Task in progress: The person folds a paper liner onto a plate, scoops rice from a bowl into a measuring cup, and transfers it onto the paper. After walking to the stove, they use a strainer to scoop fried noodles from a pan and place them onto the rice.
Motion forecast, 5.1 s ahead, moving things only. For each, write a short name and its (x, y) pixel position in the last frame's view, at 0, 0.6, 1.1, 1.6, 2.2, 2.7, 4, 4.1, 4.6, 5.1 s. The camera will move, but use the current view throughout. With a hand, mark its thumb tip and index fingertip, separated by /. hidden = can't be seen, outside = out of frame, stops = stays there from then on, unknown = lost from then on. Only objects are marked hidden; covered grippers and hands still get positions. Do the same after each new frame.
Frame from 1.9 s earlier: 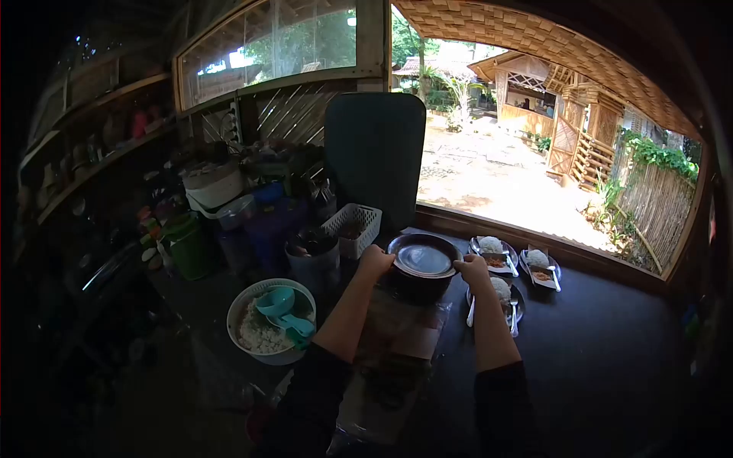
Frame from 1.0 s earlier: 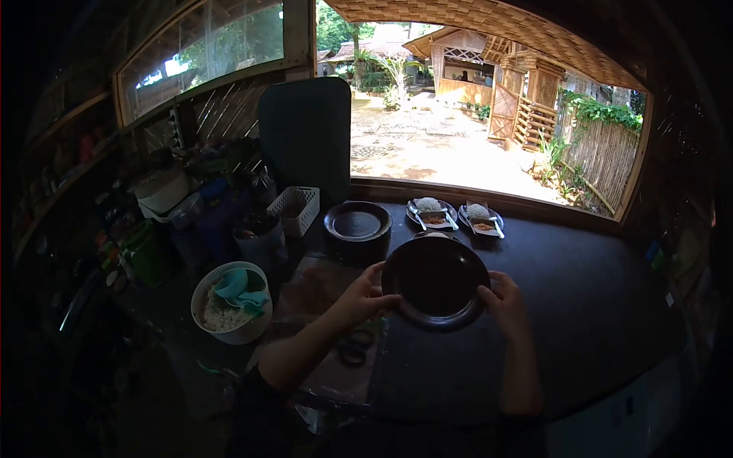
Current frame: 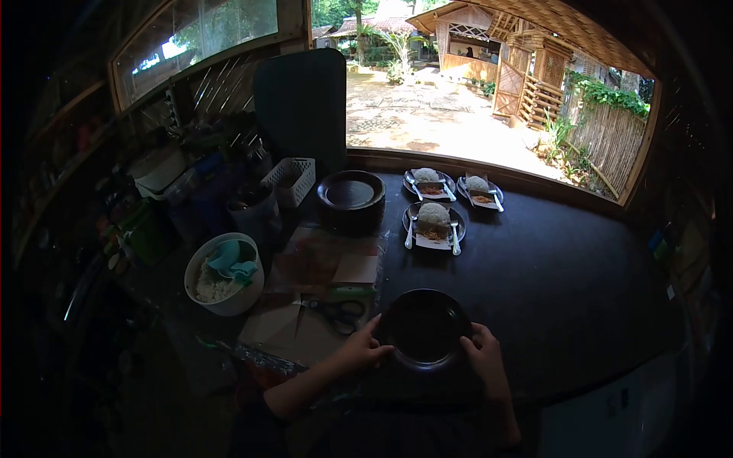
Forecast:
brown paper liner: (356, 269) (356, 269) (365, 270) (362, 269) (422, 256) (437, 273) (436, 280) (433, 292) (432, 282) (437, 276)
left hand: (393, 351)/(378, 316) (395, 349)/(379, 319) (365, 285)/(364, 259) (361, 286)/(358, 277) (403, 269)/(407, 259) (429, 305)/(446, 293) (421, 293)/(427, 289) stops
right hand: (464, 339)/(471, 327) (464, 340)/(471, 328) (485, 331)/(486, 323) (481, 333)/(478, 325) (460, 303)/(452, 296) (461, 279)/(448, 275) (465, 286)/(466, 274) (464, 289)/(463, 276) (457, 295)/(453, 290) (464, 293)/(463, 284)

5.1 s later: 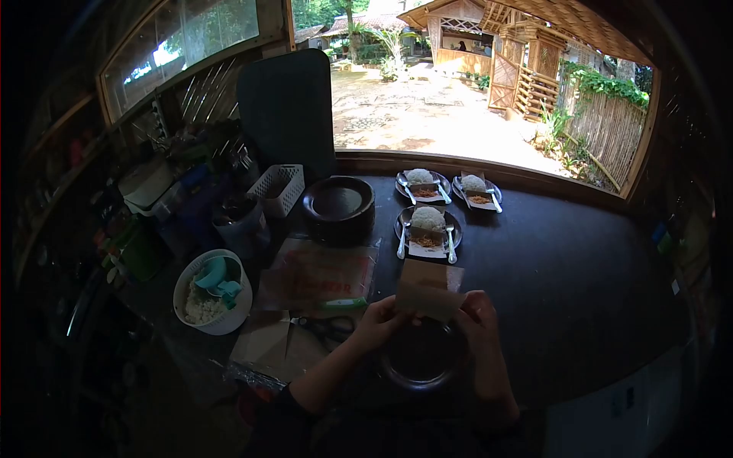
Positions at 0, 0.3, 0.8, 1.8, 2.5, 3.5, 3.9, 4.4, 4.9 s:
brown paper liner: (429, 291) (428, 305) (425, 319) (421, 352) (420, 353) (419, 353) (413, 355) (335, 379) (335, 379)
left hand: (411, 314)/(418, 305) (406, 314)/(411, 304) (401, 313)/(407, 302) (403, 352)/(404, 350) (409, 355)/(403, 353) (405, 356)/(402, 348) (384, 356)/(381, 345) (236, 337)/(224, 341) (198, 338)/(200, 335)
right hand: (458, 311)/(457, 301) (444, 320)/(443, 310) (442, 322)/(443, 314) (437, 357)/(438, 350) (431, 357)/(433, 357) (433, 358)/(433, 350) (422, 357)/(425, 332) (288, 327)/(270, 300) (237, 300)/(221, 287)

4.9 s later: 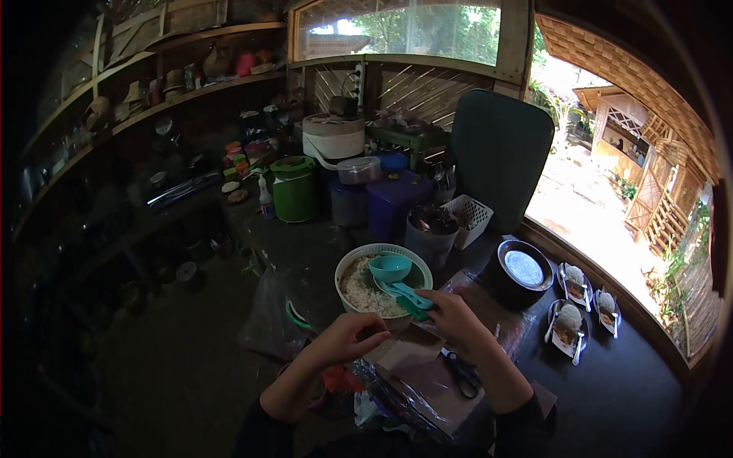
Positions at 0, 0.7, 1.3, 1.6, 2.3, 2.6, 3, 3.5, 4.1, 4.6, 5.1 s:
teal measuring cup with handle: (389, 269) (383, 264) (363, 267) (359, 268) (363, 264) (367, 263) (368, 266) (365, 263) (359, 260) (359, 255) (385, 268)
white rice paddle with green handle: (410, 300) (402, 301) (392, 292) (406, 273) (394, 271) (396, 274) (394, 274) (391, 279) (392, 285) (411, 281) (423, 263)
left hand: (386, 336)/(383, 332) (385, 297)/(405, 305) (313, 279)/(333, 280) (307, 276)/(329, 276) (317, 277)/(334, 280) (319, 275)/(335, 280) (319, 278)/(331, 283) (318, 279)/(331, 285) (314, 273)/(328, 282) (313, 264)/(329, 252) (345, 274)/(360, 267)
right hand: (428, 315)/(418, 294) (407, 348)/(394, 323) (400, 293)/(419, 290) (421, 296)/(428, 295) (415, 277)/(410, 259) (414, 284)/(411, 270) (411, 282)/(405, 270) (410, 287)/(403, 280) (412, 290)/(408, 291) (440, 293)/(435, 288) (455, 283)/(451, 281)

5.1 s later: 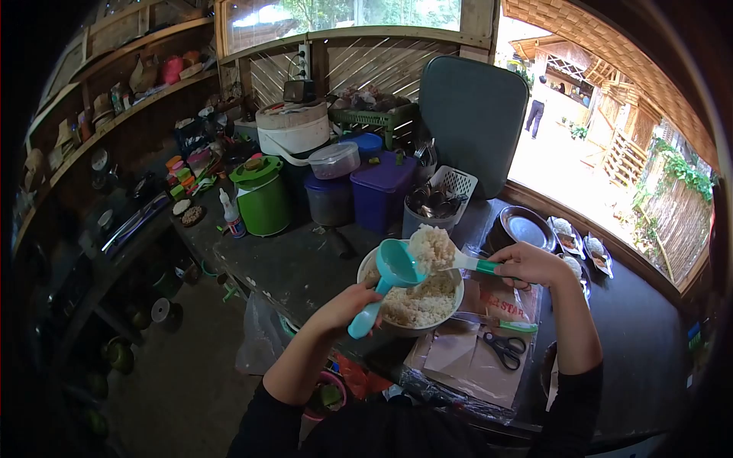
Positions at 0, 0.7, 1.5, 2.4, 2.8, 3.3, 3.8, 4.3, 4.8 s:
teal measuring cup with handle: (397, 266) (411, 266) (404, 264) (375, 268) (392, 265) (392, 263) (393, 260) (385, 263) (409, 275)
white rice paddle with green handle: (454, 258) (436, 243) (431, 263) (438, 276) (436, 279) (428, 286) (429, 290) (434, 280) (437, 250)
left hand: (379, 294)/(385, 278) (387, 300)/(397, 279) (386, 304)/(393, 280) (361, 309)/(370, 284) (378, 304)/(383, 279) unknown
right hand: (499, 273)/(489, 270) (486, 284)/(478, 261) (499, 296)/(477, 271) (482, 283)/(467, 261) (464, 285)/(449, 268) (456, 295)/(445, 284) (453, 296)/(443, 289) (480, 283)/(468, 279) (488, 280)/(476, 260)

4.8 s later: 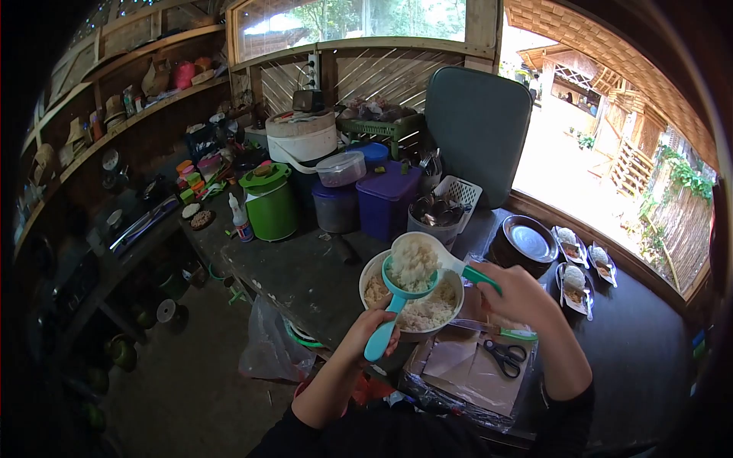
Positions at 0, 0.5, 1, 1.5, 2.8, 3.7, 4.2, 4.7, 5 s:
white rice paddle with green handle: (435, 255) (442, 264) (457, 248) (436, 283) (453, 264) (437, 276) (437, 287) (438, 274) (433, 279)
left hand: (390, 316)/(400, 294) (400, 315)/(407, 296) (402, 319)/(409, 298) (401, 322)/(409, 299) (401, 324)/(406, 298) (401, 325)/(404, 299) (403, 328)/(408, 299) (401, 323)/(407, 296) (398, 326)/(402, 295)
right hand: (485, 285)/(473, 265) (488, 313)/(480, 286) (512, 277)/(501, 258) (491, 297)/(477, 290) (505, 276)/(494, 273) (490, 288)/(480, 284) (495, 297)/(482, 295) (500, 283)/(486, 278) (491, 290)/(477, 286)

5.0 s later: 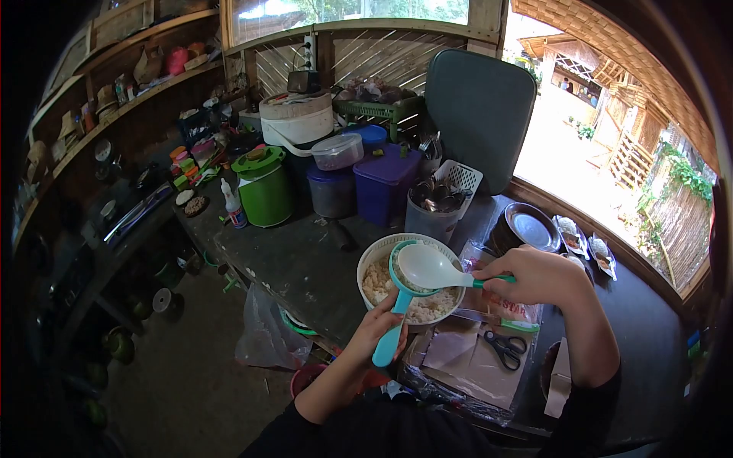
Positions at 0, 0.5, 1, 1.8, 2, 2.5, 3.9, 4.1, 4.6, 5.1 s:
teal measuring cup with handle: (415, 273) (415, 275) (411, 272) (419, 274) (416, 275) (417, 274) (397, 267) (415, 271) (464, 277) (555, 329)
white rice paddle with green handle: (436, 270) (435, 274) (441, 252) (437, 252) (435, 271) (433, 277) (439, 287) (461, 288) (402, 272) (402, 272)
left hand: (398, 318)/(402, 285) (399, 320)/(402, 288) (394, 316)/(400, 289) (400, 317)/(406, 290) (401, 316)/(406, 289) (399, 317)/(406, 289) (374, 316)/(387, 291) (388, 319)/(401, 295) (454, 335)/(455, 305) (549, 377)/(545, 348)
right hand: (497, 284)/(482, 278) (494, 290)/(482, 280) (501, 267)/(488, 267) (498, 268)/(484, 263) (495, 280)/(480, 271) (489, 284)/(475, 277) (455, 290)/(453, 280) (470, 282)/(474, 272) (458, 363)/(441, 392) (544, 401)/(523, 400)

